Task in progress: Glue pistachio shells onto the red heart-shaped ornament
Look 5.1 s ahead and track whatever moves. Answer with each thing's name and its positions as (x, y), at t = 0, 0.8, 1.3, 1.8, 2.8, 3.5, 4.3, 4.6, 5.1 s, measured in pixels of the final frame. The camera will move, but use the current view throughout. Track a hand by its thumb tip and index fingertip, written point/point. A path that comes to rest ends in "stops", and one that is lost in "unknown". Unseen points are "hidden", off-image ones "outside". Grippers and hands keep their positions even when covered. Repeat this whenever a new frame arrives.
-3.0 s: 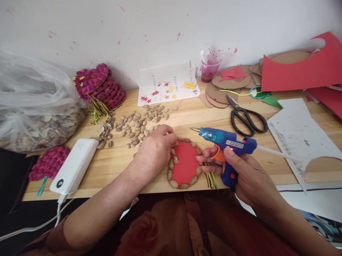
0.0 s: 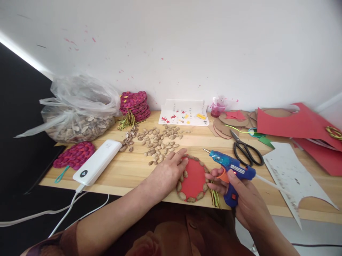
left hand: (179, 167)/(187, 161) (156, 147)/(156, 154) (147, 150)/(141, 157) (143, 154)/(140, 155) (143, 156)/(141, 161) (150, 160)/(150, 160) (156, 164)/(154, 168) stops
right hand: (227, 169)/(218, 171) (224, 170)/(218, 170) (222, 171)/(219, 171) (223, 171)/(218, 171) (219, 174)/(219, 173) (220, 174)/(219, 172) stops

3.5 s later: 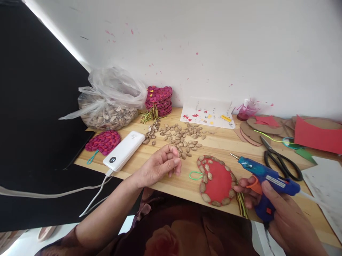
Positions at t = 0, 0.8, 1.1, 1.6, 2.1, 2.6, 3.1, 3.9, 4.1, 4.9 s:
left hand: (181, 157)/(177, 157) (189, 162)/(182, 165) (188, 162)/(180, 165) (188, 162)/(181, 164) (187, 164)/(181, 163) (186, 165)/(180, 163) (181, 158)/(175, 161) (184, 164)/(182, 158) (184, 163)/(183, 158) (152, 143)/(157, 139)

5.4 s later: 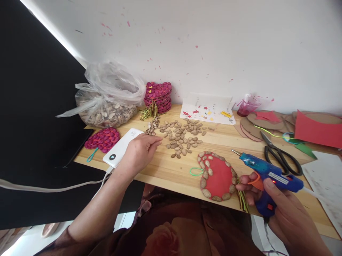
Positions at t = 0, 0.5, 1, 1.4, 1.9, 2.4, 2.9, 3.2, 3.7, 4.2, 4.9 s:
left hand: (159, 142)/(162, 141) (169, 138)/(172, 138) (171, 138)/(166, 141) (172, 140)/(165, 144) (176, 140)/(173, 142) (172, 140)/(165, 145) (172, 138)/(162, 144) (171, 137)/(172, 135) (182, 142)/(183, 142) (186, 144)/(189, 147) (187, 144)/(188, 147)

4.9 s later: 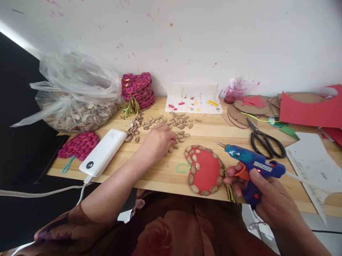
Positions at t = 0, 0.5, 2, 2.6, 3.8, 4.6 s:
blue hot glue gun: (254, 164) (255, 165) (274, 217) (277, 219) (274, 216) (279, 214)
left hand: (173, 139)/(174, 142) (173, 139)/(173, 143) (211, 192)/(202, 180) (218, 199)/(205, 184) (216, 199)/(205, 185) (215, 197)/(204, 184)
right hand: (247, 169)/(239, 170) (248, 169)/(240, 171) (269, 228)/(241, 223) (268, 230)/(243, 229) (264, 225)/(243, 228) (266, 223)/(246, 226)

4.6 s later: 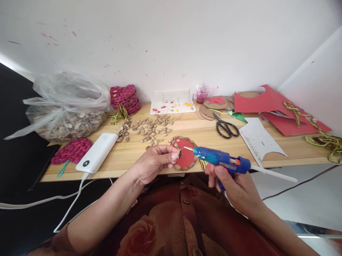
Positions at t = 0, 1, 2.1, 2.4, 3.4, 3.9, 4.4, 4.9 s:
blue hot glue gun: (222, 161) (218, 166) (217, 161) (218, 144) (213, 137) stops
pistachio shell: (180, 154) (177, 151) (176, 147) (178, 139) hidden hidden (185, 140) hidden
left hand: (182, 156)/(178, 155) (178, 152)/(176, 154) (178, 148)/(174, 149) (178, 139)/(178, 140) (183, 138)/(183, 142) (182, 139)/(184, 142) (181, 137)/(183, 139) (184, 139)/(185, 141)
right hand: (215, 167)/(208, 177) (210, 172)/(205, 179) (211, 165)/(205, 172) (214, 145)/(208, 152) (210, 137)/(203, 142) stops

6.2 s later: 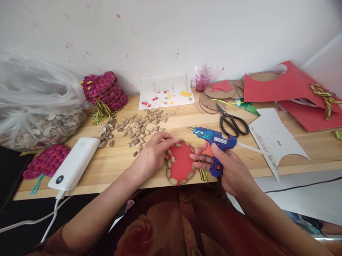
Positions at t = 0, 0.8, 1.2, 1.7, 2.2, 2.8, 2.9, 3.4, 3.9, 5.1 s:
blue hot glue gun: (215, 142) (216, 142) (215, 142) (218, 143) (226, 150) (221, 140) (227, 140) (229, 141) (226, 141) (228, 142)
left hand: (166, 146)/(180, 142) (172, 153)/(181, 145) (175, 154)/(182, 146) (171, 150)/(178, 141) (166, 169)/(162, 137) (171, 169)/(163, 142) (171, 169)/(163, 142) (170, 169)/(165, 143) (173, 170)/(165, 140) (129, 137)/(131, 143)
right hand: (210, 143)/(204, 147) (212, 142)/(203, 148) (209, 143)/(204, 148) (212, 144)/(206, 147) (220, 150)/(212, 155) (219, 140)/(211, 144) (220, 142)/(213, 144) (221, 143)/(213, 140) (215, 145)/(212, 142) (221, 142)/(214, 143)

